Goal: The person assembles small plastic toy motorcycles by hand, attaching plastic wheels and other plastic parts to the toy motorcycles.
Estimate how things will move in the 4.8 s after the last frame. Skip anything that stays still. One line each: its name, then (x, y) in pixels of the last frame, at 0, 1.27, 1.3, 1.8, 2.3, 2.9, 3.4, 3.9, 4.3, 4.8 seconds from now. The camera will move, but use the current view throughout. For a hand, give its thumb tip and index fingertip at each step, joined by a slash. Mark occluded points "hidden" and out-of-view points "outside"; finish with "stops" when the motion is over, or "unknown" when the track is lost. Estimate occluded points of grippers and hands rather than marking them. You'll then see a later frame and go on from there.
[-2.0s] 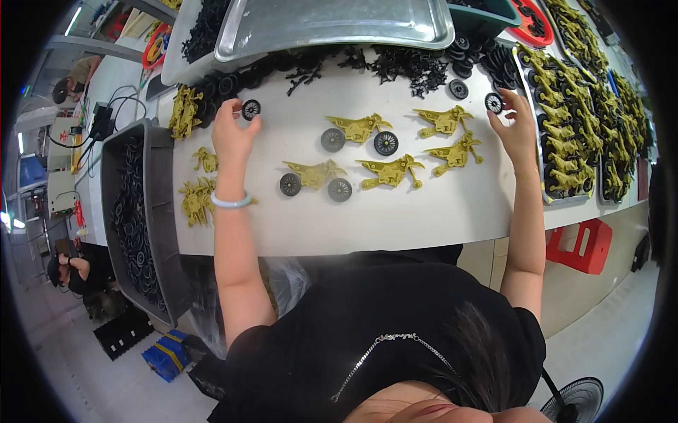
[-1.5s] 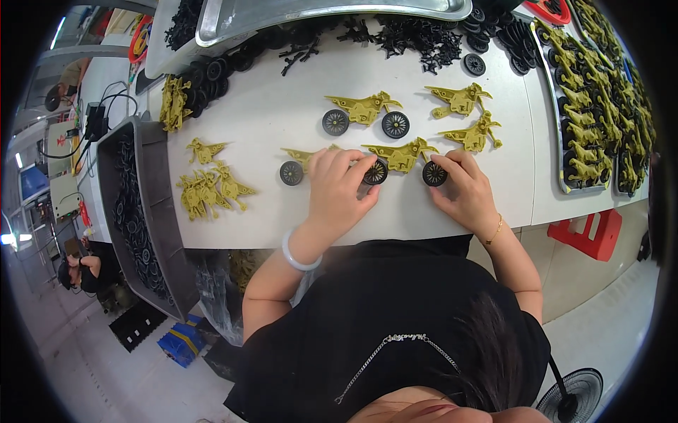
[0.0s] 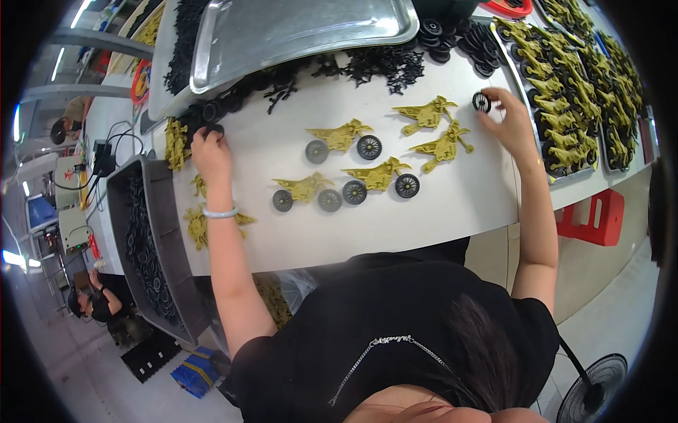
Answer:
black spoked toy wheel: (482, 103) (471, 152) (473, 152) (483, 163) (484, 171) stops
black spoked toy wheel: (214, 132) (309, 123) stops
black spoked toy wheel: hidden (244, 121) (243, 120) (438, 176) (441, 181) stops
black spoked toy wheel: hidden hidden hidden (224, 124) (224, 124) (225, 128) (309, 121) (410, 132) stops
black spoked toy wheel: hidden hidden hidden hidden hidden hidden (488, 67) (464, 122) (457, 126) (457, 127)
left hand: (222, 140)/(220, 135) (250, 130)/(246, 115) (249, 130)/(244, 115) (435, 192)/(442, 166) (441, 200)/(442, 166) (230, 134)/(225, 128) (314, 135)/(307, 113) (411, 148)/(413, 126) (411, 149)/(412, 129) (416, 149)/(412, 132)
right hand: (482, 116)/(483, 96) (479, 168)/(479, 148) (478, 168)/(478, 148) (481, 175)/(483, 158) (497, 167)/(503, 142) (447, 57)/(447, 50) (483, 71)/(491, 73) (465, 139)/(462, 112) (456, 141)/(454, 119) (456, 143)/(459, 120)

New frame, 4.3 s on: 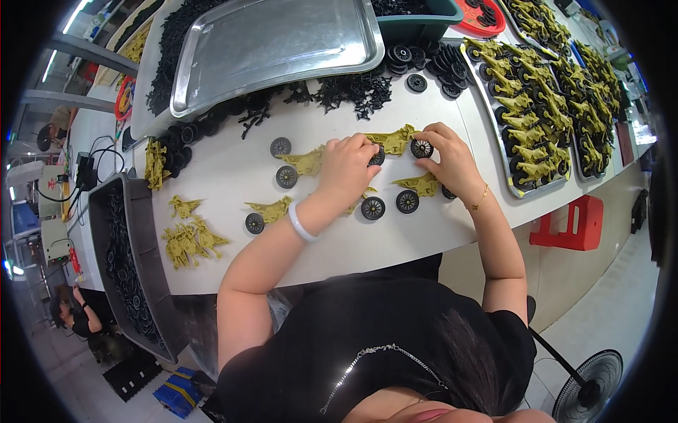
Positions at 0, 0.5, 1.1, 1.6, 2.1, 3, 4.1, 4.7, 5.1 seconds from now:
yellow toy motorcycle body: (273, 211) (273, 211) (273, 211) (283, 216) (276, 220) (275, 228) (275, 226) (276, 233) (277, 236)
black spoked toy wheel: (281, 147) (281, 147) (210, 150) (197, 165) stops
black toy handlebar: hidden hidden hidden hidden (277, 192) (285, 213) (281, 206) (280, 213) (291, 212)
left hand: (376, 172)/(377, 152) (381, 171)/(378, 155) (218, 153)/(213, 144) (303, 232)/(292, 212) (291, 232)/(289, 219) (294, 238)/(288, 227) (292, 241)/(282, 227) (290, 246)/(288, 231) (290, 248)/(290, 233)
right hand: (421, 163)/(419, 141) (421, 164)/(424, 142) (426, 165)/(428, 149) (281, 117)/(278, 112) (290, 188)/(281, 186) (291, 205)/(293, 203) (378, 120)/(376, 112) (288, 204)/(287, 202) (299, 211)/(294, 206)

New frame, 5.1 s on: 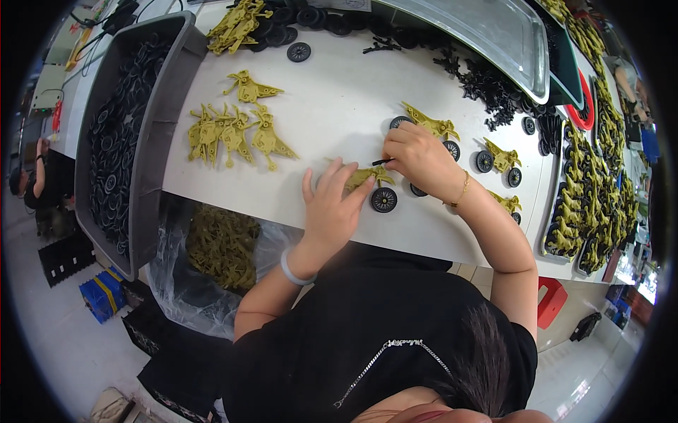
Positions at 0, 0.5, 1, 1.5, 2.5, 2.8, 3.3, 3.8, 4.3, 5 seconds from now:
yellow toy motorcycle body: (357, 179) (360, 177) (355, 179) (350, 173) (342, 171) (347, 170) (347, 176) (356, 178) stops
black toy handlebar: (381, 162) (372, 160) (369, 160) (356, 158) (356, 150) (360, 149) (359, 154) (360, 156) stops
small black toy kickstand: hidden hidden hidden hidden hidden (486, 117) (471, 141) (379, 218) (377, 197) (374, 197)
left hand: (358, 198)/(370, 182) (358, 198)/(373, 181) (359, 195)/(372, 181) (353, 195)/(365, 182) (348, 194)/(355, 173) (353, 194)/(360, 175) (354, 199)/(360, 179) (358, 204)/(367, 182) (368, 215)/(373, 184) (368, 218)/(370, 185)
right hand: (390, 166)/(389, 158) (380, 166)/(381, 160) (381, 168)/(381, 160) (368, 162)/(370, 157) (498, 115)/(494, 114) (489, 123)/(487, 119) (474, 152)/(474, 144) (386, 220)/(388, 218) (380, 204)/(386, 206) (380, 205)/(385, 210)

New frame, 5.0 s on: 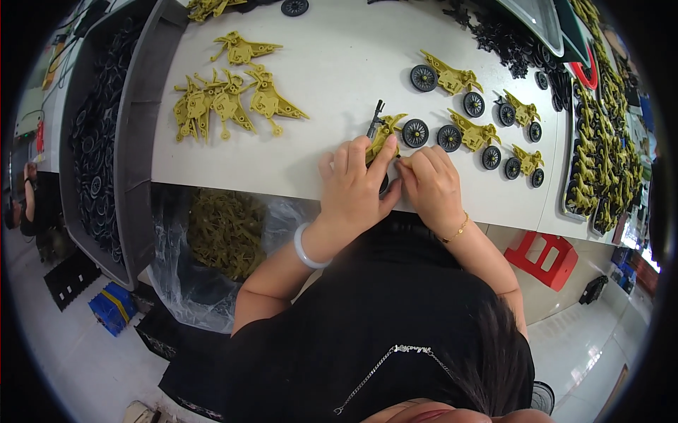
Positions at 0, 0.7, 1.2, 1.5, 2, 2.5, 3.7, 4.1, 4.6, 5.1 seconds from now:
yellow toy motorcycle body: (378, 142) (376, 136) (352, 123) (347, 130) stops
yellow toy motorcycle body: (452, 79) (452, 79) (452, 79) (452, 79) (450, 79) (447, 79) (430, 67) stops
black toy handlebar: (375, 117) (372, 114) (364, 104) stops
black toy handlebar: hidden hidden (374, 7) (417, 20) (451, 68) (446, 65) (424, 48) stops
small black toy kickstand: (398, 158) (396, 152) (367, 154) hidden hidden hidden hidden hidden hidden hidden
left hand: (392, 182)/(393, 143) (387, 180)/(390, 135) (351, 149)/(373, 127) (437, 128)/(451, 105) (455, 93)/(442, 93) (450, 92)/(444, 88) (438, 78)/(423, 89) (430, 84)/(428, 84) (437, 76)/(426, 86) (439, 78)/(428, 87)
right hand: (405, 166)/(413, 171) (405, 171)/(408, 165) (388, 8)/(383, 7) (434, 27)/(428, 24) (457, 69)/(454, 73) (464, 59)/(457, 57) (451, 92)/(451, 88) (452, 90)/(455, 87) (455, 90)/(458, 89) (449, 92)/(452, 92)

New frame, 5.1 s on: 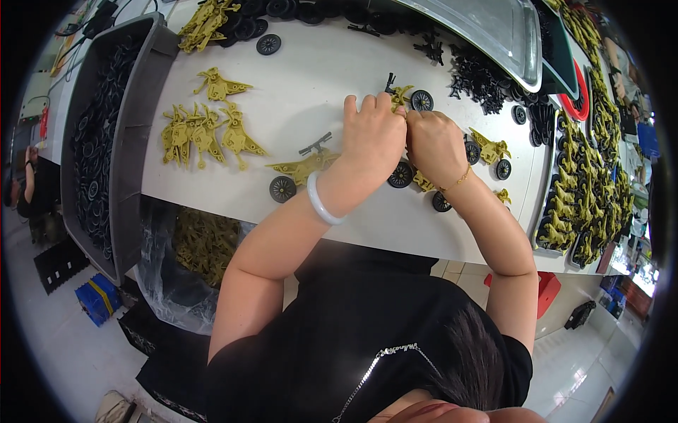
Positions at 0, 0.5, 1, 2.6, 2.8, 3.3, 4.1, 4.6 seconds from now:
yellow toy motorcycle body: (424, 182) (424, 182) (425, 178) (405, 189) (405, 188) (405, 186) (410, 183) (394, 174)
black spoked toy wheel: (442, 201) (442, 201) (442, 201) (426, 211) (430, 205) (434, 192) (438, 185) (424, 186)
black toy handlebar: hidden hidden (441, 68) (420, 175) (421, 170) (415, 164) (415, 165) (405, 154)
small black toy kickstand: hidden hidden hidden hidden (453, 91) (438, 190) (415, 196) (401, 199)
left hand: (399, 117)/(389, 125) (387, 112)/(384, 113) (409, 193)/(423, 179) (400, 207)/(410, 196) (401, 209)/(411, 195) (402, 210)/(413, 190) (404, 222)/(416, 188) (379, 204)/(400, 180)
right hand: (411, 130)/(414, 130) (414, 113)/(419, 111) (441, 82)/(443, 72) (435, 165)/(434, 161) (453, 98)/(460, 97) (442, 192)/(443, 186) (418, 210)/(419, 207) (488, 147)/(488, 143)

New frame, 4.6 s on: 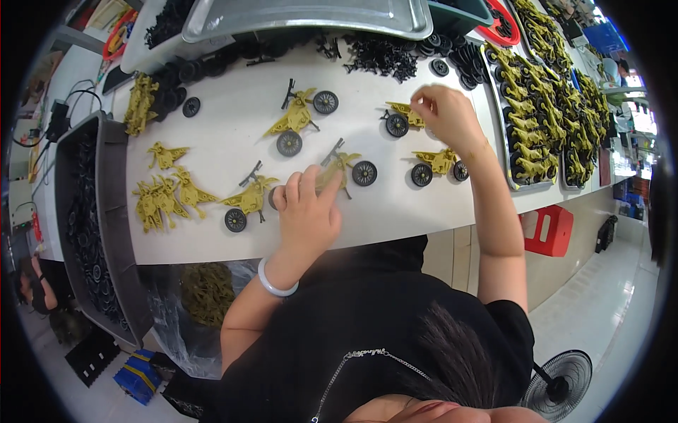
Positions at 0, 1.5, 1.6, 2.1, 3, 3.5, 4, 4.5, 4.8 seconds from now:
black spoked toy wheel: (461, 170) (461, 170) (461, 170) (461, 170) (461, 170) (461, 170) (461, 170) (456, 182) (454, 190)
black spoked toy wheel: hidden (444, 128) (444, 128) (441, 129) (441, 115) (440, 115) (441, 123) stops
black toy handlebar: hidden (409, 101) (408, 100) (418, 100) (417, 93) (418, 93) (421, 99) (424, 96) (425, 95)
black toy handlebar: hidden hidden hidden hidden hidden hidden hidden (337, 59) (447, 141)
small black toy kickstand: hidden hidden hidden (395, 72) (429, 125) hidden hidden hidden (428, 132)
left hand: (330, 206)/(339, 177) (419, 128)/(414, 124) (419, 127)/(414, 124) (418, 130)/(407, 129) (421, 129)/(419, 121) (427, 122)/(417, 125) (416, 132)/(417, 120) (431, 196)/(439, 169) (430, 197)/(437, 177)
right hand: (412, 112)/(412, 108) (417, 104)/(411, 100) (417, 105)/(409, 101) (396, 78)/(393, 72) (428, 130)/(437, 131) (429, 133)/(433, 134) (419, 95)/(422, 85) (341, 68)/(344, 60) (447, 146)/(444, 140)

